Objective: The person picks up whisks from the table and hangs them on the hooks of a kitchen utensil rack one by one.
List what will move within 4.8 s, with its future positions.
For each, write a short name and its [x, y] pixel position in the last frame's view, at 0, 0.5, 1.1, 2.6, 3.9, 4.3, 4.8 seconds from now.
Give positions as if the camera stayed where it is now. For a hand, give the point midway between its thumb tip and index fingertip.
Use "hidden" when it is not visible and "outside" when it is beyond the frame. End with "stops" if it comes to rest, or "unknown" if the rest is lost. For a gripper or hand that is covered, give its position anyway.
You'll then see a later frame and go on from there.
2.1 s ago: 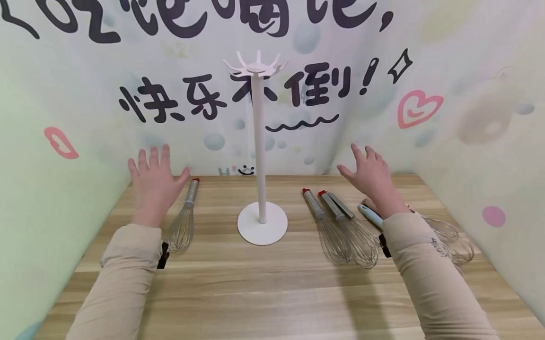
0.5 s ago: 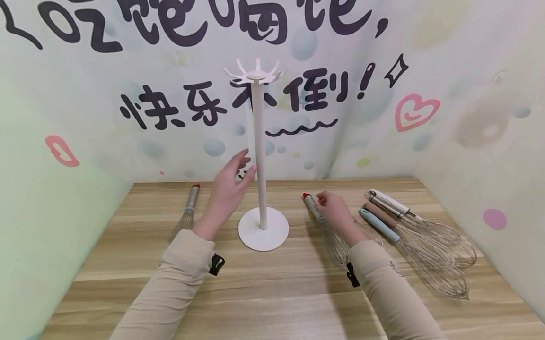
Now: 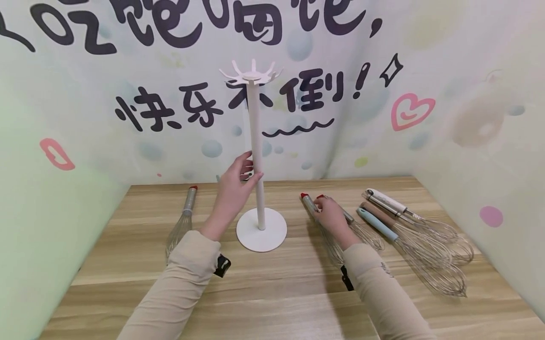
small steel whisk with red cap: [323, 230] [323, 230] [322, 230] [326, 203] [329, 187] [330, 180] [329, 170]
right hand: [313, 207] [314, 210] [315, 212] [320, 191] [325, 167] [326, 159] [325, 149]

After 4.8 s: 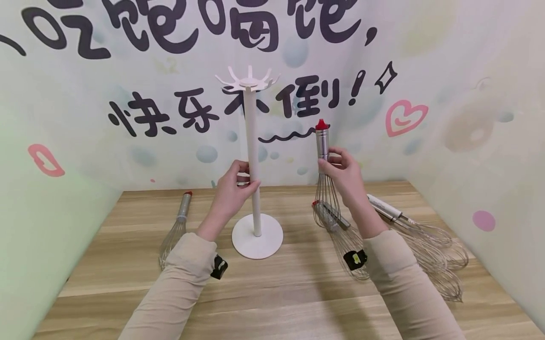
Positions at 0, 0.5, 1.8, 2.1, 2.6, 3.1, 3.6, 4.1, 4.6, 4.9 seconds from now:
small steel whisk with red cap: [325, 176] [325, 164] [317, 137] [314, 135] [312, 132] [306, 136] [299, 142] [289, 146] [283, 148] [280, 148]
right hand: [322, 154] [322, 145] [308, 117] [303, 116] [301, 114] [295, 118] [289, 123] [283, 129] [278, 132] [275, 134]

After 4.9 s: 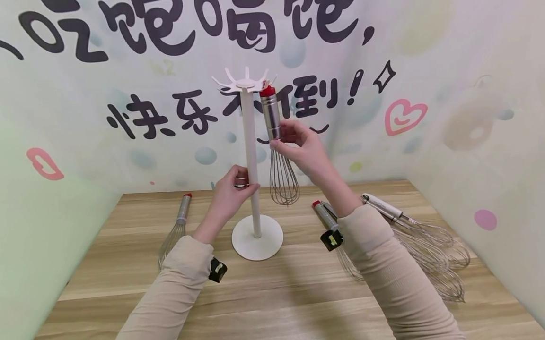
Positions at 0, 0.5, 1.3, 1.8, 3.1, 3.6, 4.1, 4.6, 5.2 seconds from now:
small steel whisk with red cap: [278, 148] [273, 147] [267, 145] stops
left hand: [254, 181] [250, 166] stops
right hand: [272, 135] [272, 137] [286, 148] [305, 169] [325, 204] [326, 212] [324, 217] stops

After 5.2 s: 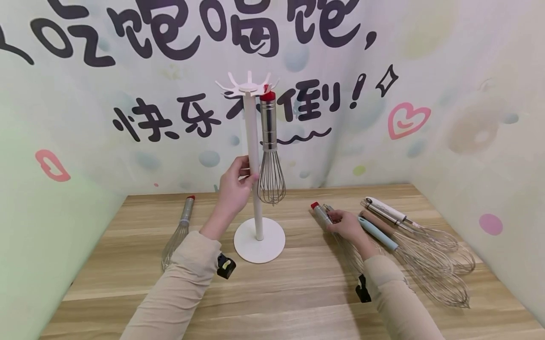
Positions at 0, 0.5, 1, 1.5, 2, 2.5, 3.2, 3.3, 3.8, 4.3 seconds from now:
large steel whisk with red cap: [340, 240] [338, 234] [332, 222] [327, 207] [326, 189] [325, 177] [322, 163] [321, 160] [317, 149] [314, 143]
right hand: [327, 220] [323, 213] [318, 198] [317, 183] [318, 166] [317, 154] [313, 139] [311, 136] [310, 125] [306, 122]

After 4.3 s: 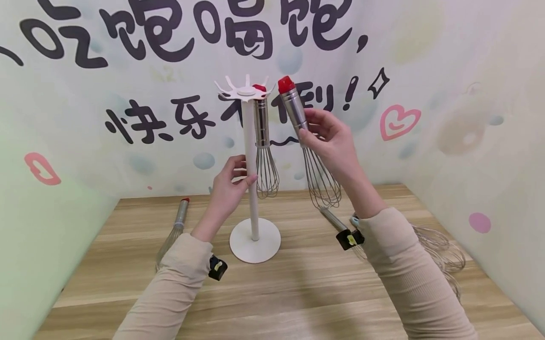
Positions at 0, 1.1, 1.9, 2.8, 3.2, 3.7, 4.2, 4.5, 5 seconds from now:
large steel whisk with red cap: [308, 144] [308, 140] [314, 141] [290, 152] [281, 152] [277, 152] stops
right hand: [300, 124] [298, 119] [300, 118] [282, 133] [276, 137] [274, 140] [275, 143] [277, 145] [281, 148]

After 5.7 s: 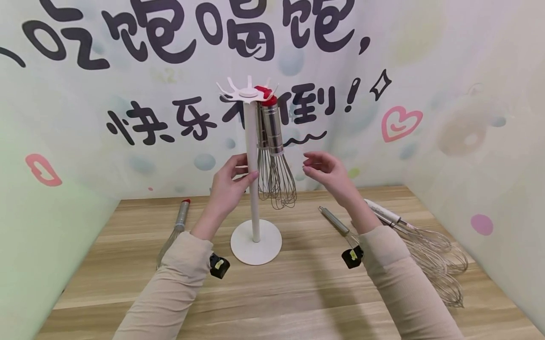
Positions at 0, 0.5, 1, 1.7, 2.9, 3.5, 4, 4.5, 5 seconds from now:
right hand: [303, 163] [318, 177] [329, 189] [337, 199] [340, 212] [342, 220] [340, 224] stops

